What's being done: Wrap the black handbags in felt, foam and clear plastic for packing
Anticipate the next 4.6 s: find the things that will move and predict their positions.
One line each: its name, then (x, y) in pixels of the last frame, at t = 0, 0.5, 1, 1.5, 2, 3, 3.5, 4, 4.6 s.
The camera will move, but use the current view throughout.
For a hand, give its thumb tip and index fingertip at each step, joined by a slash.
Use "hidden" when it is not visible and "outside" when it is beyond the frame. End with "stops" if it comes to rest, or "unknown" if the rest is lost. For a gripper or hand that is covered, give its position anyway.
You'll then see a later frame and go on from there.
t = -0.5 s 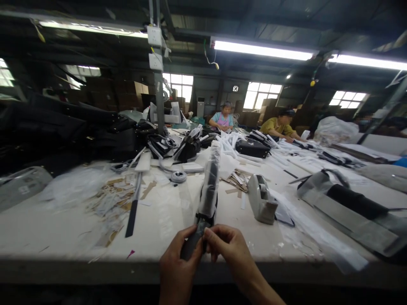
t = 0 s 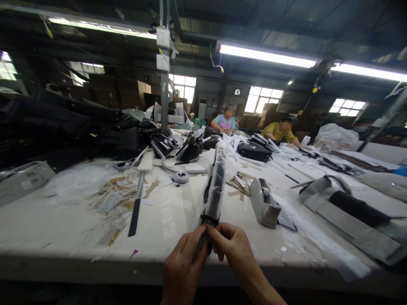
black handbag wrapped in felt: (214, 193) (211, 194) (207, 194) (207, 191) (204, 189) (207, 189) (207, 190) (211, 183) (213, 185)
left hand: (204, 243)/(205, 226) (206, 239)/(203, 227) (214, 242)/(204, 228) (212, 241)/(201, 226) (208, 242)/(195, 225) (210, 244)/(201, 227) (206, 246)/(201, 227) (203, 244)/(180, 215) (203, 241)/(180, 214)
right hand: (207, 224)/(211, 244) (215, 241)/(208, 241) (205, 236)/(200, 245) (197, 235)/(195, 248) (194, 236)/(193, 241) unknown

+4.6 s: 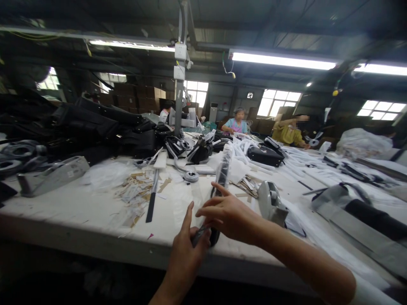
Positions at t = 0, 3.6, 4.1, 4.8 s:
black handbag wrapped in felt: (221, 185) (231, 192) stops
coiled strap in plastic: (190, 176) (195, 172) (202, 149) (273, 211)
left hand: (210, 227)/(191, 204) (196, 174)/(195, 172) (202, 162)/(201, 158) (262, 204)/(252, 199)

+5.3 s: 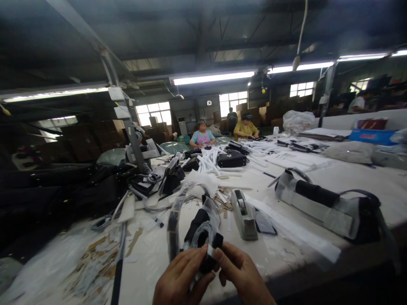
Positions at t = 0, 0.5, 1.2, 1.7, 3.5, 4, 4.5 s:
black handbag wrapped in felt: (196, 225) (196, 225) (193, 254) (194, 256) hidden hidden (189, 226)
coiled strap in plastic: (206, 246) (185, 208) (183, 211) (184, 212) hidden hidden (177, 207)
left hand: (206, 276)/(209, 252) (176, 198)/(180, 196) (180, 199)/(182, 195) (184, 201)/(185, 199) unknown
right hand: (215, 251)/(208, 256) (184, 203)/(181, 211) (179, 199)/(179, 211) (181, 199)/(179, 207) (215, 196)/(216, 194) unknown

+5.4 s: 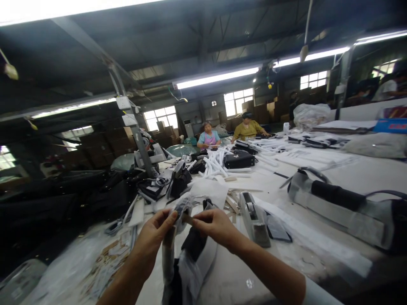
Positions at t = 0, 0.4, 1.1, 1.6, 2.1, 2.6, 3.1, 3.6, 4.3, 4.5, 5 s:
black handbag wrapped in felt: (191, 254) (190, 259) (183, 262) (183, 263) (183, 262) (189, 263) (193, 266) (194, 270) (193, 264) (195, 264) (201, 248)
coiled strap in plastic: (181, 217) (182, 217) (180, 223) (180, 223) (188, 221) (193, 221) (193, 226) (196, 227) (193, 223) (193, 219) (189, 223)
small cardboard strip: (188, 219) (181, 217) (168, 212) (189, 225) (176, 219) (184, 226) (185, 231) (184, 229) stops
left hand: (178, 212)/(179, 210) (181, 213)/(181, 211) (177, 214)/(177, 209) (177, 217)/(179, 210) (183, 222)/(183, 214) (184, 227)/(182, 222) (182, 230)/(184, 229) (179, 232)/(182, 225) (184, 231)/(187, 222) (189, 226)/(190, 220) (186, 225)/(182, 220)
right hand: (189, 222)/(190, 229) (181, 218)/(178, 219) (181, 213)/(179, 218) (196, 217)/(188, 219) (187, 226)/(184, 219) (187, 228)/(188, 230) (190, 230)/(191, 239) (187, 227)/(187, 228) (192, 227)/(188, 229) (191, 225)/(186, 225) (256, 208)/(255, 208)

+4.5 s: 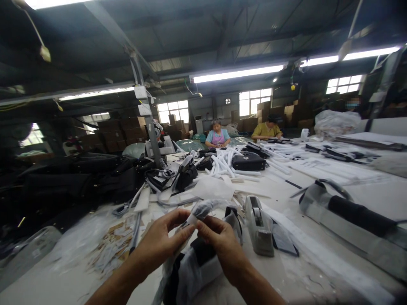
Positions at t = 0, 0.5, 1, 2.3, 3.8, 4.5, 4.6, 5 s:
black handbag wrapped in felt: (198, 261) (204, 245) (202, 237) (203, 245) (201, 261) (207, 269) (200, 267) (202, 267)
coiled strap in plastic: (200, 216) (195, 219) (197, 218) (198, 222) (202, 227) (206, 230) (202, 225) (199, 236)
small cardboard strip: (192, 220) (190, 222) (191, 222) (195, 226) (194, 233) (200, 237) (195, 231) (194, 231)
left hand: (195, 223)/(196, 216) (192, 221)/(188, 214) (193, 223)/(189, 215) (195, 230)/(190, 219) (198, 236)/(194, 226) (200, 240)/(195, 229) (197, 234)/(192, 224) (197, 232)/(191, 217)
right hand: (197, 222)/(192, 221) (264, 214)/(262, 214) unknown

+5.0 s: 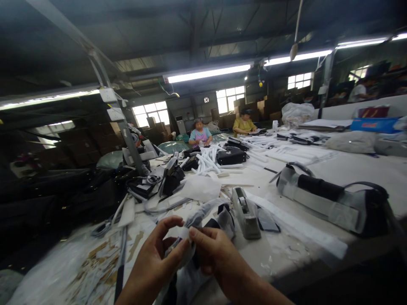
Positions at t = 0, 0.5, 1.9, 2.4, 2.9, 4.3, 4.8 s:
black handbag wrapped in felt: (194, 267) (198, 246) stops
coiled strap in plastic: (189, 237) (187, 227) (201, 203) stops
small cardboard strip: (184, 233) (185, 213) stops
hang tag with string: hidden hidden outside outside (80, 301) outside outside
left hand: (186, 234)/(180, 220) (149, 259)/(154, 234) (90, 298)/(94, 297) outside (63, 275)/(66, 277) outside outside
right hand: (192, 230)/(190, 246) (197, 228)/(194, 226) unknown

